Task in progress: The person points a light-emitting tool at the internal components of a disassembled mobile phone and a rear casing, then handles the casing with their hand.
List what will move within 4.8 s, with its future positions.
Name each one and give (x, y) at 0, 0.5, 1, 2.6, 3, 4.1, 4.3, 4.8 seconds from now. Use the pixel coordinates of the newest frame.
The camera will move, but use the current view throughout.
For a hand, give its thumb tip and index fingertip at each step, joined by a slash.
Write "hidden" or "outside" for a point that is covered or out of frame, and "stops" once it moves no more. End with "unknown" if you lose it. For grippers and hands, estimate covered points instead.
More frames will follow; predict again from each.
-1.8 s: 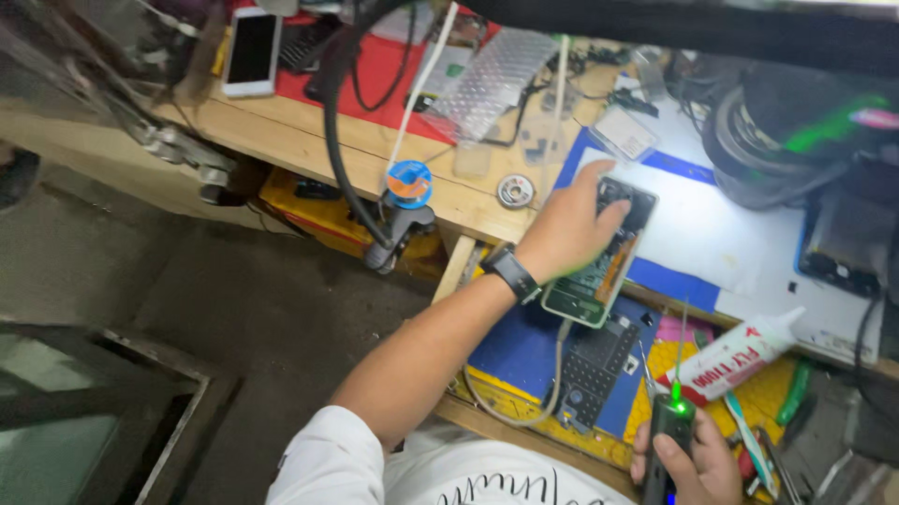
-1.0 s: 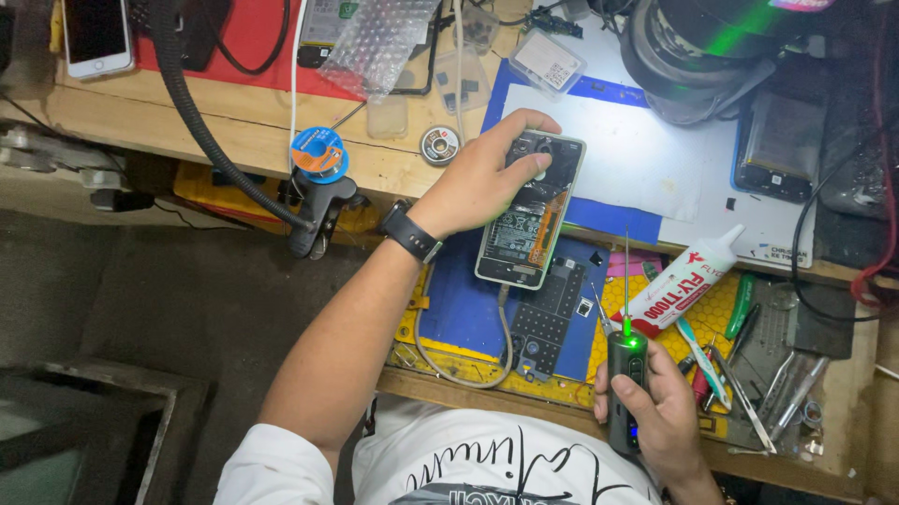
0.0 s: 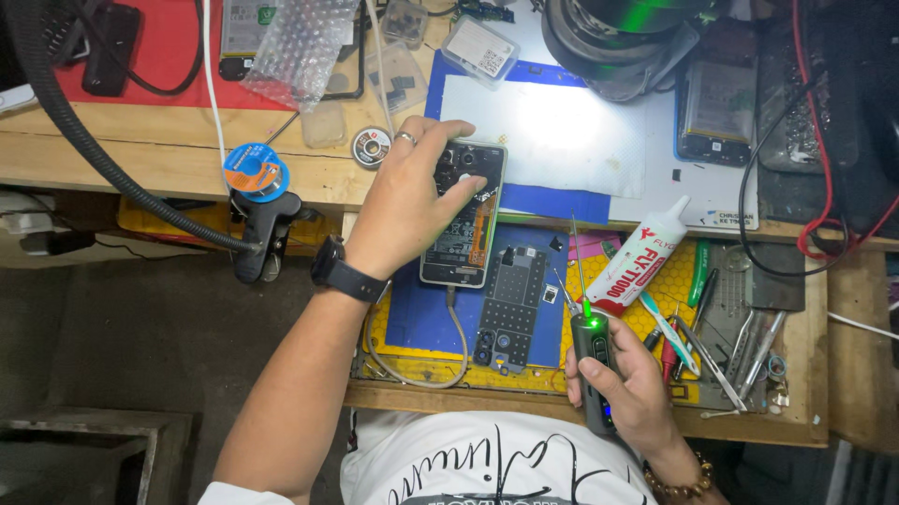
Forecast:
opened smartphone with exposed battery: (465, 215) (460, 211) (423, 236) (427, 259) (425, 259) (414, 281) stops
black rotary tool with green light: (596, 365) (593, 365) (598, 365) (581, 361) (578, 374) (596, 375) (598, 375) (638, 379)
left hand: (478, 184)/(465, 128) (497, 270)/(397, 202) (438, 316)/(375, 219) (437, 315)/(380, 258) (425, 310)/(410, 272) (468, 373)/(456, 358) (421, 350)/(406, 341) (289, 307)/(284, 298)
right hand: (587, 362)/(580, 318) (586, 363)/(578, 320) (589, 363)/(582, 323) (571, 361)/(563, 324) (566, 380)/(555, 346) unknown

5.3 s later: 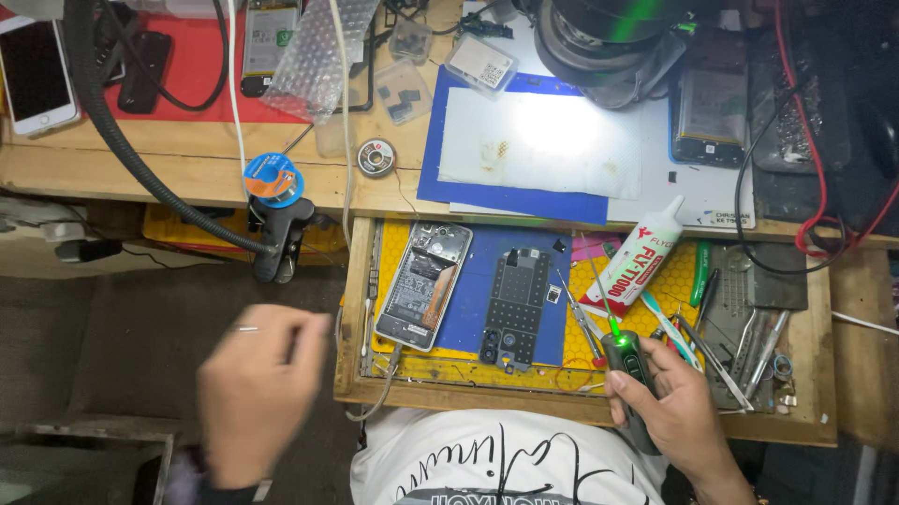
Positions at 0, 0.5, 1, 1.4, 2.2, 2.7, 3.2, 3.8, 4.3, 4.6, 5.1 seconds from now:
dark dotted phone rear casing: (515, 309) (525, 298) (494, 287) (491, 252) (468, 201) (470, 196) (466, 191) (466, 197) (471, 203) (473, 203) (482, 228)
black rotary tool with green light: (631, 379) (629, 380) (619, 383) (615, 385) (589, 390) (582, 393) (581, 388) (635, 403) hidden hidden hidden
left hand: (314, 323)/(309, 322) (535, 339)/(496, 263) (494, 302)/(496, 275) (479, 277)/(488, 246) (445, 220)/(479, 190) (445, 219)/(473, 189) (440, 214)/(467, 184) (442, 218)/(473, 191) (444, 221)/(479, 189) (446, 221)/(482, 192) (460, 244)/(487, 222)
right hand: (614, 375)/(610, 351) (616, 378)/(612, 350) (608, 383)/(600, 347) (621, 371)/(597, 349) (591, 386)/(576, 357) (582, 391)/(570, 361) (578, 389)/(568, 357) (619, 415)/(595, 370) (667, 431)/(636, 385) (668, 432)/(635, 388) (659, 417)/(621, 376)

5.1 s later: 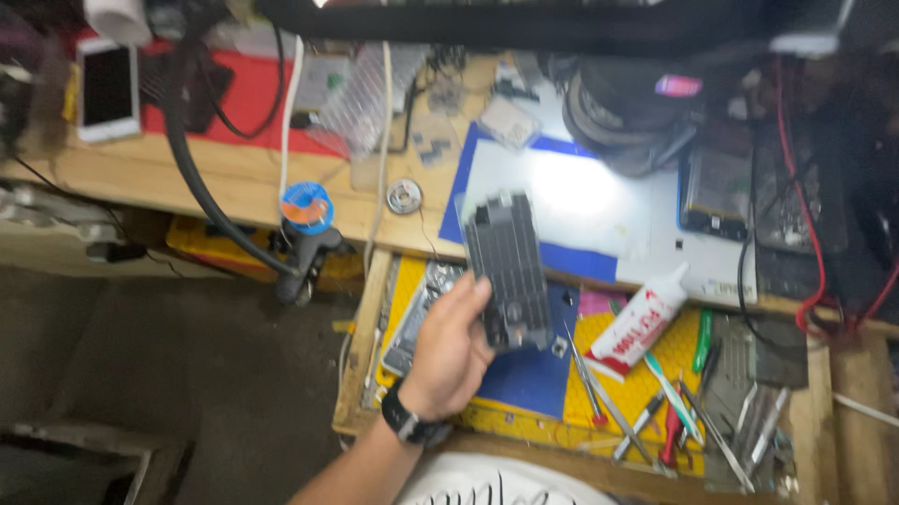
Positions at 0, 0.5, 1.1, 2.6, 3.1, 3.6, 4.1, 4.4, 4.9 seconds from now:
dark dotted phone rear casing: (507, 272) (491, 341) (499, 346) (495, 372) (498, 372) stops
left hand: (486, 286)/(512, 268) (493, 330)/(502, 286) (445, 286)/(525, 293) (447, 293)/(506, 283) (445, 292)/(512, 283) (449, 291)/(516, 285) (450, 289)/(519, 284) stops
right hand: (665, 478)/(627, 433) (606, 429)/(571, 408) (596, 443)/(575, 414) (596, 441)/(574, 409) (593, 439)/(572, 408) (593, 438)/(572, 416) (594, 438)/(574, 414) (595, 436)/(574, 410) (594, 439)/(576, 419)

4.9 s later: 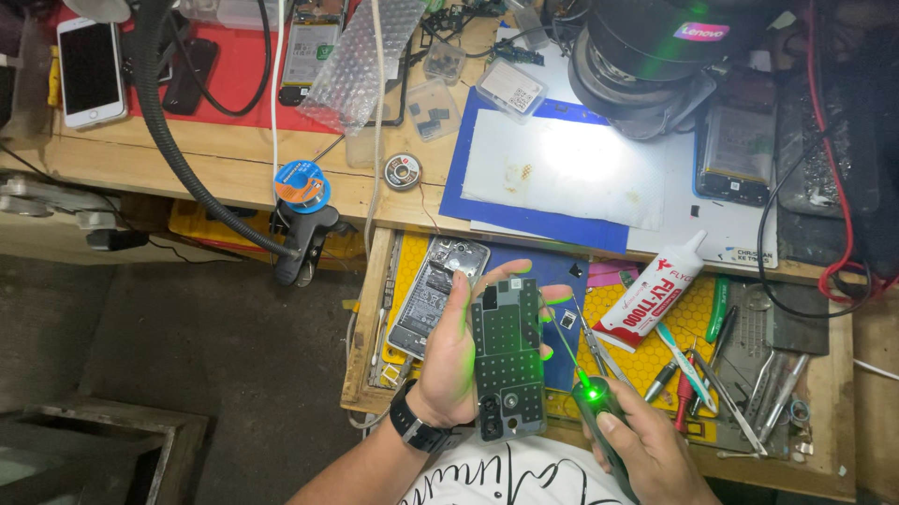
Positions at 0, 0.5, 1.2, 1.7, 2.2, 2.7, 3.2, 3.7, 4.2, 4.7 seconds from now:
dark dotted phone rear casing: (508, 358) (510, 358) (510, 358) (507, 360) (508, 360) (520, 369) (528, 368) (540, 348) (534, 324) (519, 291)
black rotary tool with green light: (603, 424) (605, 426) (612, 421) (610, 427) (617, 424) (596, 409) (631, 425) (634, 449) stops
left hand: (454, 272)/(528, 264) (456, 272)/(530, 266) (462, 272)/(535, 264) (471, 272)/(531, 264) (476, 275)/(535, 269) (486, 277)/(553, 276) (517, 295)/(560, 284) (523, 289)/(581, 306) (517, 270)/(574, 285) (491, 239)/(558, 251)
right hand: (605, 418)/(586, 398) (605, 419)/(587, 399) (610, 417)/(593, 385) (614, 421)/(591, 389) (616, 416)/(598, 388) (588, 401)/(591, 375) (631, 417)/(615, 388) (634, 454)/(615, 418) stops

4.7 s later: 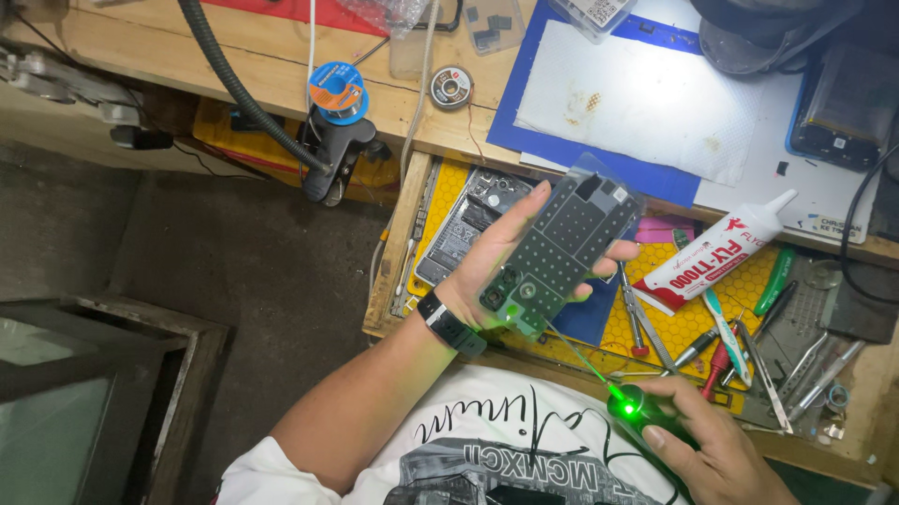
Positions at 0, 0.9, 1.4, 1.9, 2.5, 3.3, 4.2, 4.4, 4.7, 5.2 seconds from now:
dark dotted phone rear casing: (563, 245) (547, 230) (550, 232) (557, 234) (561, 234) (557, 228) (550, 226) (552, 226) (558, 229) (551, 227)
black rotary tool with green light: (652, 426) (644, 426) (640, 427) (635, 418) (631, 414) (622, 406) (622, 409) (622, 408) (617, 408) (624, 396)
left hand: (540, 183)/(616, 205) (520, 166)/(601, 182) (521, 167)/(599, 183) (527, 168)/(603, 189) (530, 169)/(606, 187) (518, 170)/(601, 177) (510, 165)/(589, 173) (513, 166)/(592, 175) (519, 170)/(598, 179) (504, 175)/(583, 162)
right hand: (651, 430)/(635, 387) (640, 429)/(626, 390) (637, 434)/(621, 391) (628, 425)/(615, 380) (629, 422)/(615, 380) (619, 415)/(610, 370) (620, 415)/(612, 370) (619, 415)/(612, 370) (616, 416)/(608, 370) (625, 401)/(615, 364)

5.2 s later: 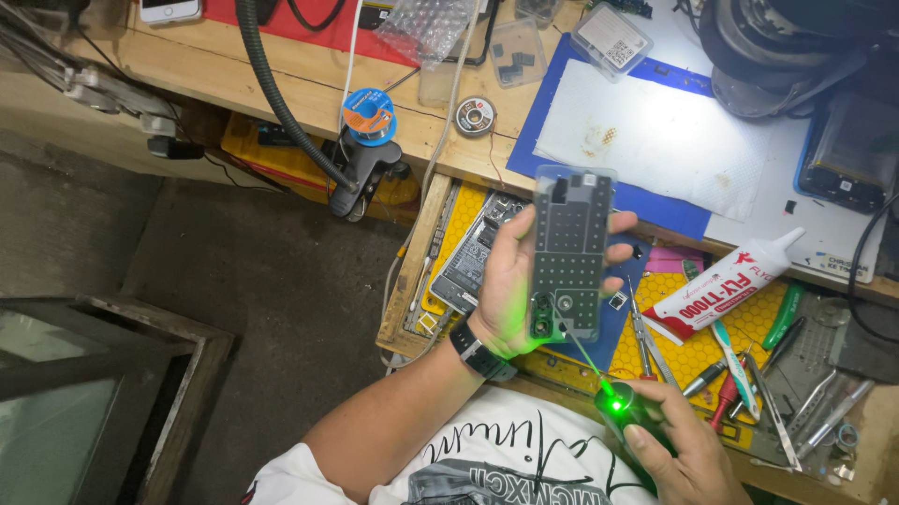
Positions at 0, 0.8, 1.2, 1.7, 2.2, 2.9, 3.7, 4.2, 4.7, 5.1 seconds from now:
dark dotted phone rear casing: (570, 254) (530, 224) (532, 224) (534, 227) (537, 230) (543, 235) (544, 234) (547, 231) (548, 233) (586, 263)
black rotary tool with green light: (634, 425) (618, 420) (618, 417) (614, 420) (614, 424) (621, 419) (621, 418) (618, 413) (617, 414) (693, 448)
left hand: (528, 203)/(603, 195) (448, 207)/(529, 154) (448, 207)/(529, 154) (450, 204)/(545, 160) (457, 205)/(556, 169) (463, 195)/(568, 172) (464, 194)/(567, 170) (470, 186)/(566, 169) (477, 186)/(573, 173) (503, 208)/(636, 228)
right hand: (635, 430)/(625, 392) (616, 423)/(614, 387) (617, 420)/(615, 385) (612, 425)/(611, 386) (610, 428)/(610, 389) (619, 422)/(621, 384) (618, 422)/(620, 384) (615, 416)/(617, 381) (616, 419)/(618, 381) (699, 455)/(679, 401)

